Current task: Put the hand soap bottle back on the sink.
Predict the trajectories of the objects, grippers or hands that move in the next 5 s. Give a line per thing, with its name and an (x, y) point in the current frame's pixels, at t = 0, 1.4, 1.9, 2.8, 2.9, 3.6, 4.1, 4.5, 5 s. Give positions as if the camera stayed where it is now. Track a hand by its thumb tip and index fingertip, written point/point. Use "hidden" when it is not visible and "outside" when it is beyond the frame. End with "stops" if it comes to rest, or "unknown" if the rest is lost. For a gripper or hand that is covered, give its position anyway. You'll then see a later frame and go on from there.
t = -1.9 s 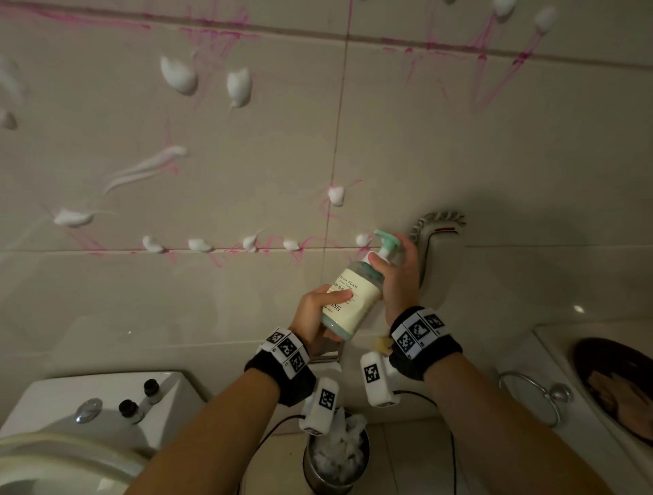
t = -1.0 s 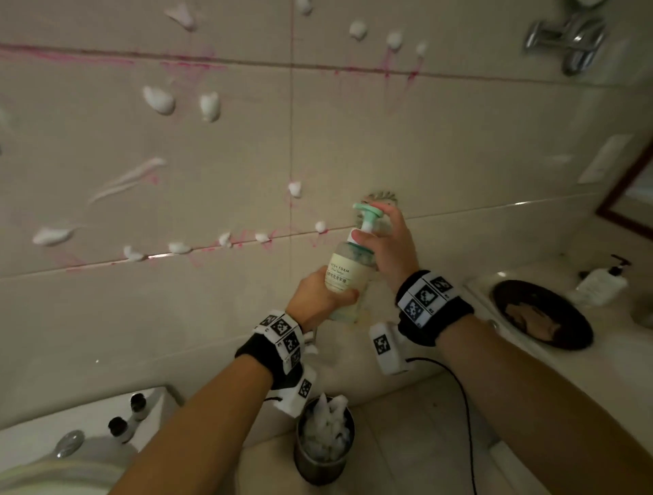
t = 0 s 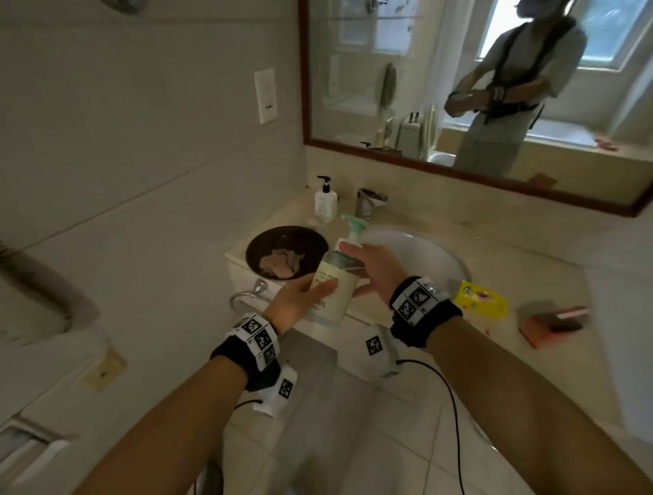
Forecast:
hand soap bottle with green pump: (336, 278) (515, 262) (506, 268) (507, 269) (506, 269) (468, 253) (391, 234) (332, 228) (315, 227)
left hand: (333, 281)/(336, 281) (493, 246)/(480, 243) (480, 253)/(469, 251) (488, 256)/(475, 252) (489, 256)/(476, 252) (468, 249)/(459, 243) (392, 227)/(383, 223) (332, 224)/(327, 217) (314, 221)/(306, 216)
right hand: (339, 246)/(338, 254) (517, 242)/(524, 246) (511, 249)/(513, 251) (510, 259)/(518, 256) (508, 259)/(517, 256) (470, 239)/(474, 234) (391, 217)/(394, 212) (330, 214)/(335, 210) (313, 216)/(317, 208)

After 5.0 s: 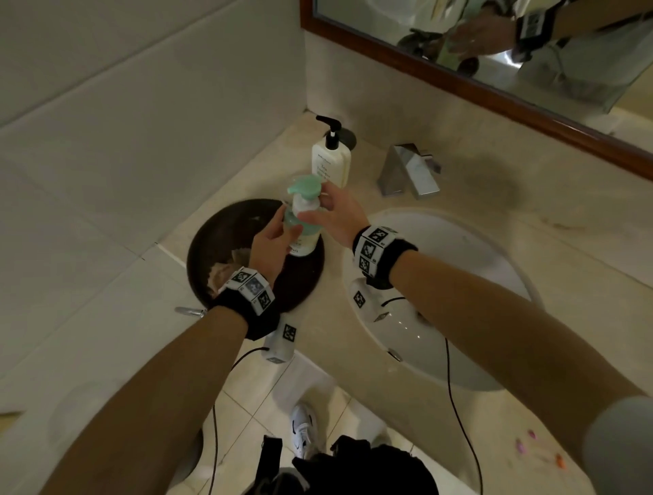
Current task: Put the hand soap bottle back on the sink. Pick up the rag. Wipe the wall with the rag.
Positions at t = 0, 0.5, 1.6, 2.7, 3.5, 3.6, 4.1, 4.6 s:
brown rag: (225, 274) (261, 284) (301, 274) (233, 395) outside outside outside hidden
left hand: (299, 225)/(288, 206) (275, 249)/(261, 236) (299, 255)/(299, 253) (130, 452)/(137, 472) unknown
right hand: (297, 216)/(308, 191) (293, 226)/(308, 200) (317, 275)/(315, 280) (217, 462)/(221, 429) unknown

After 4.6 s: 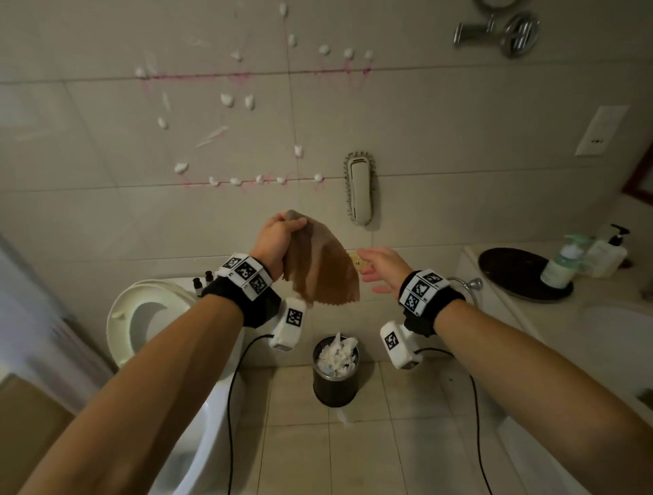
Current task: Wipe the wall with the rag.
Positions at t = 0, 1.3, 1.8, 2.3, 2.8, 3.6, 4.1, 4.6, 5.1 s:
brown rag: (320, 263) (299, 244) (304, 228) (320, 218) (357, 236) (346, 227) (351, 214) (346, 213) (344, 201)
left hand: (304, 222)/(303, 221) (280, 208)/(277, 211) (264, 210)/(266, 193) (273, 200)/(272, 198) (332, 214)/(336, 206) (329, 191)/(329, 201) (339, 170)/(344, 187) (335, 171)/(337, 179) (343, 157)/(347, 171)
right hand: (358, 250)/(361, 256) (316, 248)/(308, 255) (341, 213)/(337, 190) (356, 191)/(358, 193) (343, 183)/(342, 185) (356, 200)/(367, 202) (352, 184)/(351, 185) (346, 174)/(349, 180) (343, 168)/(339, 167)

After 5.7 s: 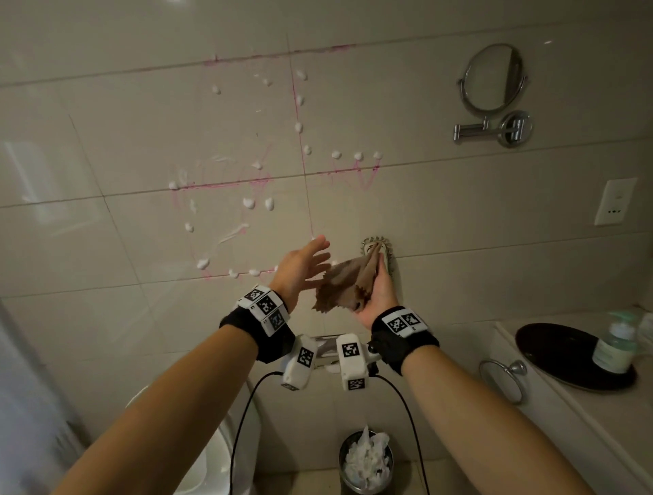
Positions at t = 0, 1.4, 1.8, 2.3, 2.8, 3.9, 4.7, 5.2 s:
brown rag: (349, 283) (385, 83) (361, 100) (364, 76) (353, 78) (338, 65) (309, 71) (345, 86)
left hand: (324, 236)/(331, 244) (311, 114)/(307, 106) (298, 108)/(286, 92) (302, 100)/(286, 74) (293, 87)/(280, 63) (292, 97)/(279, 63) (268, 105)/(252, 67) (277, 99)/(256, 61)
right hand: (380, 250)/(343, 262) (396, 60)/(412, 74) (341, 100)/(359, 83) (344, 73)/(371, 51) (335, 82)/(348, 56) (320, 66)/(332, 41) (290, 73)/(304, 47) (327, 88)/(341, 63)

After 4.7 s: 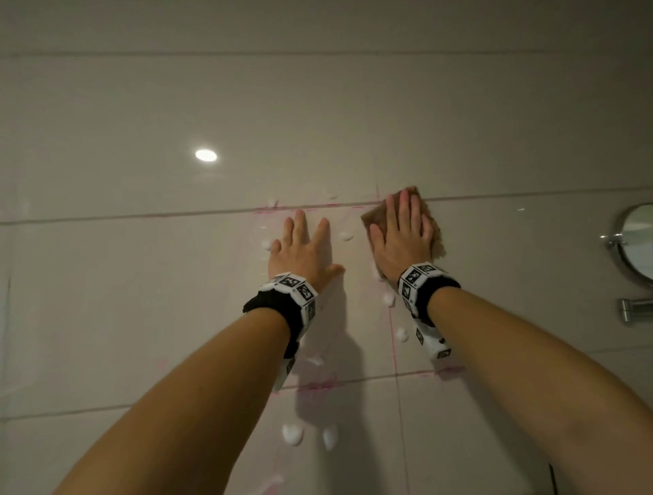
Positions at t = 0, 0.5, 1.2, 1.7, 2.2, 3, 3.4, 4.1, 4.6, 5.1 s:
brown rag: (402, 225) (451, 244) (416, 232) (392, 240) (326, 209) (295, 223) (330, 229) (281, 233) (196, 229) (215, 231)
left hand: (342, 266)/(323, 217) (356, 259)/(329, 210) (347, 266)/(325, 213) (323, 277)/(292, 219) (281, 277)/(228, 220) (254, 281)/(213, 226) (252, 284)/(214, 228) (218, 291)/(171, 230) (176, 298)/(118, 241) (177, 298)/(133, 233)
right hand: (374, 227)/(393, 198) (426, 246)/(440, 217) (389, 240)/(397, 211) (367, 255)/(370, 224) (297, 220)/(305, 185) (274, 243)/(260, 212) (306, 244)/(299, 212) (252, 248)/(256, 216) (167, 249)/(160, 224) (191, 242)/(174, 220)

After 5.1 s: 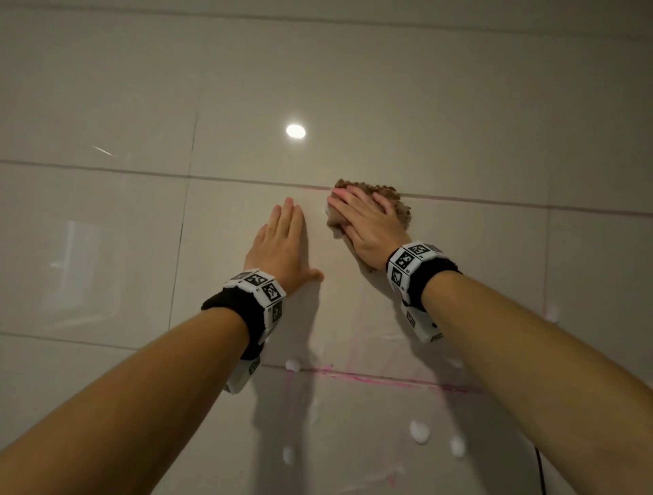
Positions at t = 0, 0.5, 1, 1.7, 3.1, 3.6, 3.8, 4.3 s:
brown rag: (368, 212) (484, 224) (625, 245) (558, 287) (469, 325) (546, 299) (550, 359) (621, 350)
left hand: (325, 272)/(295, 202) (420, 275)/(399, 206) (514, 281)/(494, 215) (497, 293)/(490, 242) (391, 303)/(393, 264) (437, 306)/(426, 276) (493, 320)/(481, 292) (539, 340)/(531, 306)
right hand: (345, 220)/(329, 195) (461, 235)/(442, 207) (605, 250)/(576, 219) (522, 306)/(518, 269) (429, 338)/(436, 301) (508, 305)/(518, 271) (511, 369)/(521, 330) (580, 353)/(589, 316)

